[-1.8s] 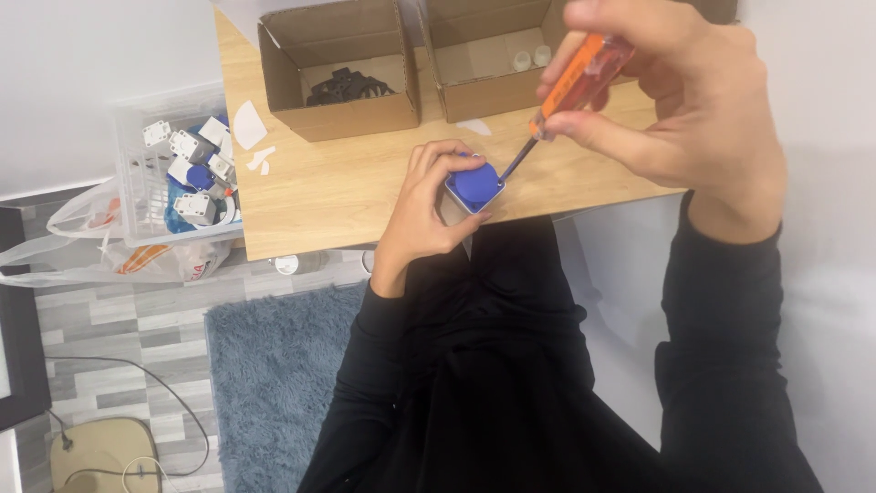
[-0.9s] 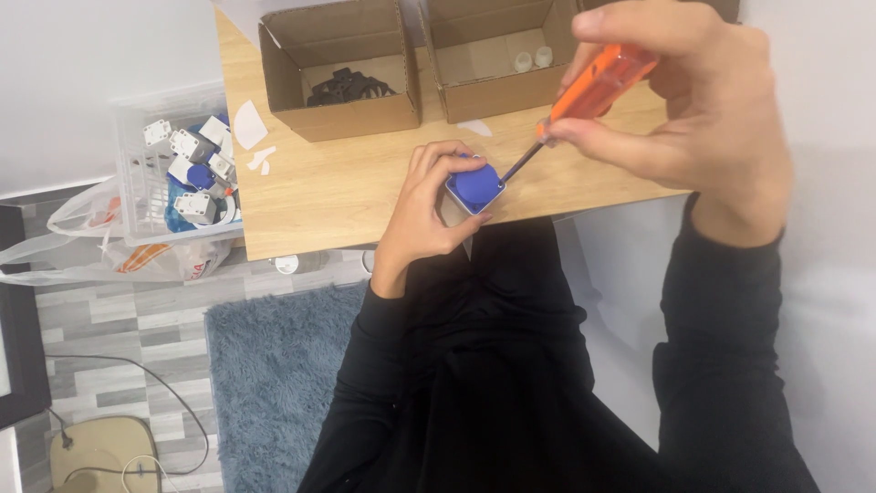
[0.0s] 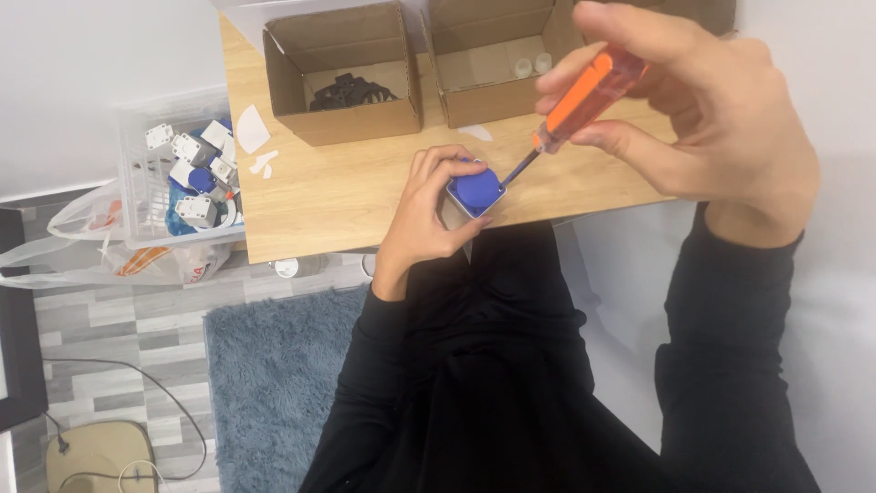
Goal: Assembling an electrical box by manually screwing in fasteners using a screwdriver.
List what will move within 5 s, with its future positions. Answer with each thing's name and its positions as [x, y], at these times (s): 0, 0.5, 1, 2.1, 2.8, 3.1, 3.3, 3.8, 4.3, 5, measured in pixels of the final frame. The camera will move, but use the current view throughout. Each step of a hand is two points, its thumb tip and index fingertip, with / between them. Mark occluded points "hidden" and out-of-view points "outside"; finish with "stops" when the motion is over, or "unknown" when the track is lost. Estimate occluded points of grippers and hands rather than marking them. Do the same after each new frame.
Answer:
orange-handled screwdriver: [561, 125] [565, 117] [561, 117] [618, 108] [788, 59] [739, 48] [702, 51] [733, 80] [806, 227] [676, 312]
small metal screw: [501, 189] [501, 188] [500, 189] [499, 191] [487, 176] [487, 176] [487, 176] [487, 176] [487, 176] hidden
small metal screw: hidden hidden hidden hidden hidden hidden hidden [607, 37] [630, 144] [508, 290]
left hand: [485, 222]/[483, 173] [486, 223]/[484, 174] [486, 223]/[484, 173] [485, 224]/[482, 175] [491, 238]/[464, 235] [548, 376]/[540, 359] [550, 382]/[538, 385] [548, 385]/[531, 389] [520, 341]/[520, 336] [509, 307]/[513, 275]
right hand: [575, 149]/[584, 17] [500, 117]/[581, 28] [536, 138]/[575, 27] [605, 83]/outside [854, 94]/[821, 59] [789, 68]/[767, 46] [745, 57]/[745, 37] [779, 100]/[759, 89] outside/[834, 246] [747, 323]/[832, 294]

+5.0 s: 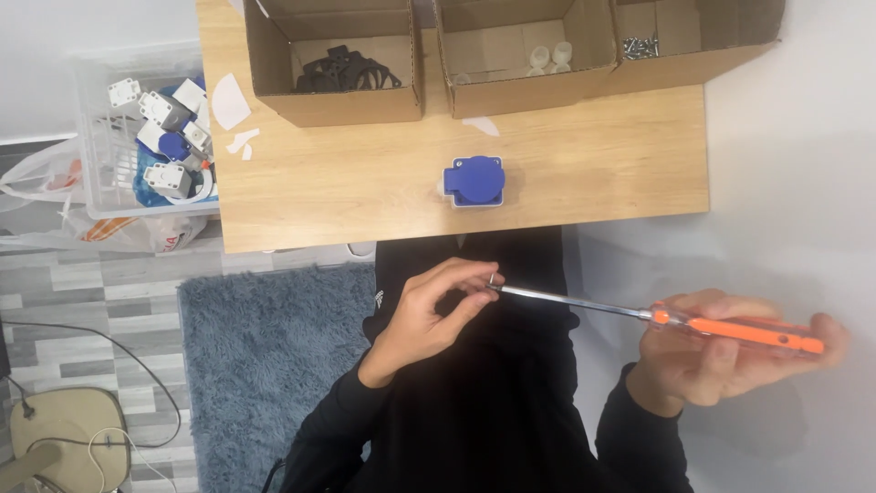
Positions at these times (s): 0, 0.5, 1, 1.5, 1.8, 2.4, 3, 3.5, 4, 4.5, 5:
orange-handled screwdriver: [660, 316] [648, 316] [646, 311] [637, 297] [637, 291] [682, 204] [625, 152] [610, 147] [609, 160] [599, 163] [610, 189]
blue-lidded electrical box: [475, 181] [475, 181] [475, 181] [475, 181] [475, 181] [485, 186] [480, 206] stops
small metal screw: [490, 281] [476, 290] [473, 281] [475, 277] [479, 275] [519, 226] [521, 207] [517, 209] stops
left hand: [489, 300]/[496, 267] [486, 302]/[483, 288] [484, 286]/[476, 270] [481, 275]/[475, 270] [484, 275]/[476, 272] [488, 234]/[508, 175] [492, 235]/[501, 183] [493, 240]/[499, 186] stops
right hand: [730, 335]/[822, 315] [718, 334]/[806, 309] [714, 332]/[804, 309] [683, 310]/[785, 294] [678, 296]/[780, 283] [720, 212]/[855, 176] [624, 147]/[760, 58] [550, 127]/[651, 37] [629, 186]/[667, 57] [532, 148]/[633, 77] [672, 220]/[636, 142]

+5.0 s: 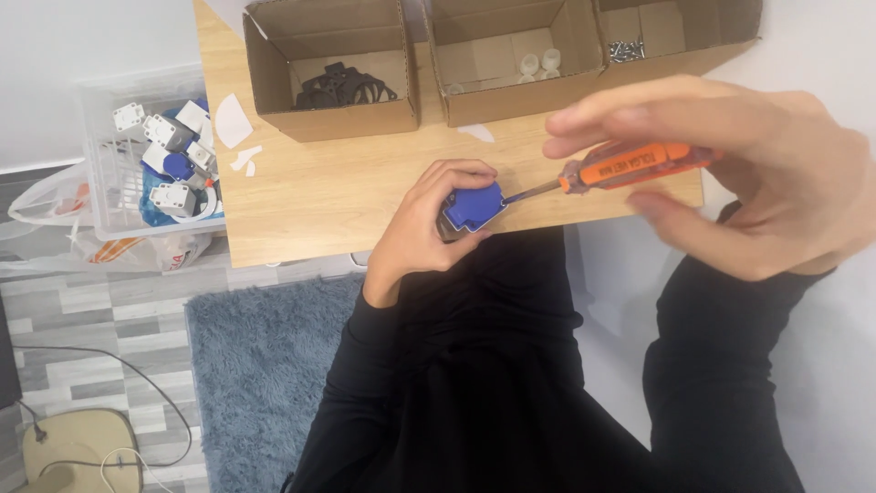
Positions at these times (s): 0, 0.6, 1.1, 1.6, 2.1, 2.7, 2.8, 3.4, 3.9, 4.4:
orange-handled screwdriver: [591, 173] [575, 152] [572, 162] [568, 142] [570, 154] [567, 143] [568, 145] [565, 153] [557, 156] [568, 150]
right hand: [652, 199]/[609, 125] [544, 164]/[586, 82] [611, 176]/[581, 85] [535, 155]/[576, 55] [619, 169]/[581, 57] [510, 139]/[588, 49] [495, 171]/[570, 59] [536, 172]/[562, 84] [471, 168]/[552, 83] [535, 165]/[571, 77]

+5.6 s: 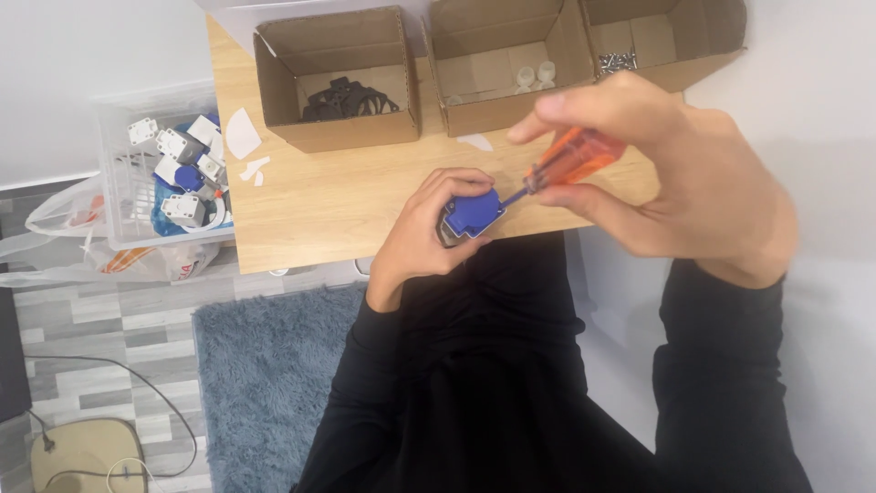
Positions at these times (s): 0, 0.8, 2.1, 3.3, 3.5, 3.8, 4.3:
orange-handled screwdriver: [549, 170] [625, 115] [728, 22] [778, 190] [723, 226] [687, 253] [677, 249]
blue-lidded electrical box: [471, 215] [475, 212] [474, 213] [483, 191] stops
small metal screw: hidden hidden hidden [562, 126] [516, 184] [491, 230] [484, 242]
left hand: [485, 245]/[486, 194] [501, 238]/[483, 189] [501, 237]/[482, 182] [480, 219]/[452, 176] [489, 225]/[472, 181] [504, 240]/[501, 214] [480, 248]/[478, 235]
right hand: [544, 197]/[549, 105] [628, 88]/outside [769, 26]/outside [851, 219]/outside [824, 249]/outside [783, 270]/outside [781, 262]/[866, 233]

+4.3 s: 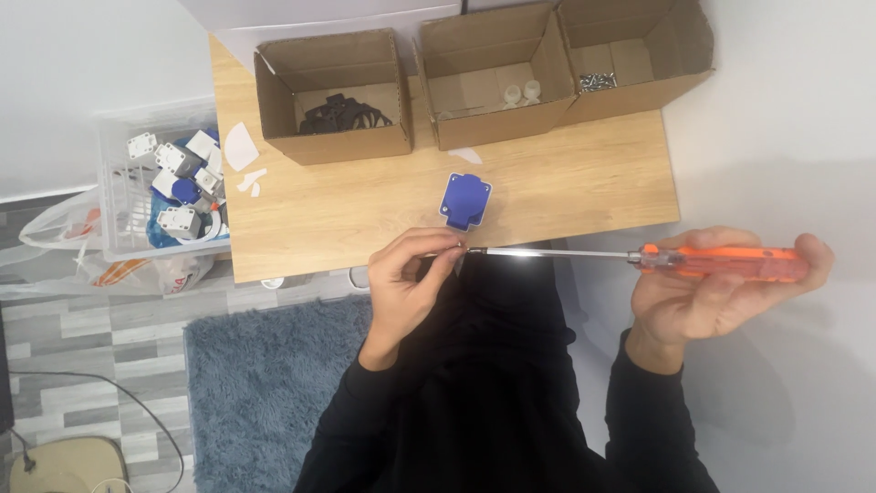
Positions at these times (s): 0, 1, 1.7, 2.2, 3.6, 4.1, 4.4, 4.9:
orange-handled screwdriver: [646, 257] [633, 235] [613, 187] [566, 175] [549, 169] [538, 166] [541, 175] [532, 189]
blue-lidded electrical box: [465, 201] [465, 201] [463, 217] [462, 221] stops
small metal screw: [464, 249] [469, 257] [488, 219] [481, 221] [480, 223] [471, 226] [475, 227] [468, 229]
left hand: [460, 255]/[458, 242] [469, 271]/[467, 258] [470, 248]/[475, 193] [477, 250]/[475, 197] stops
right hand: [739, 269]/[813, 241] [702, 226]/[775, 190] [648, 191]/[751, 128] [592, 180]/[653, 96] [508, 165]/[584, 89] [557, 186]/[561, 71] [518, 175]/[564, 89] [569, 208]/[543, 114]

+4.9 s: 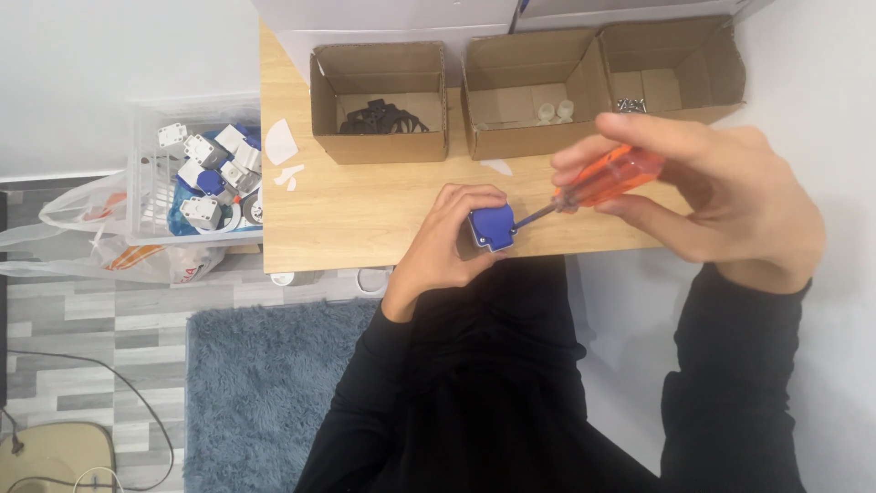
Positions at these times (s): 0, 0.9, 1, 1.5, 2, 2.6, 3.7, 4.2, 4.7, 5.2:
orange-handled screwdriver: [578, 194] [571, 194] [568, 192] [572, 190] [567, 191] [571, 187] [565, 200] [563, 189] [583, 194] [644, 235]
right hand: [609, 217]/[601, 124] [595, 215]/[596, 133] [572, 215]/[585, 142] [523, 212]/[590, 121] [578, 213]/[586, 137] [515, 206]/[584, 125] [593, 217]/[575, 133] [540, 221]/[600, 141] [562, 200]/[633, 119] [679, 211]/[702, 142]

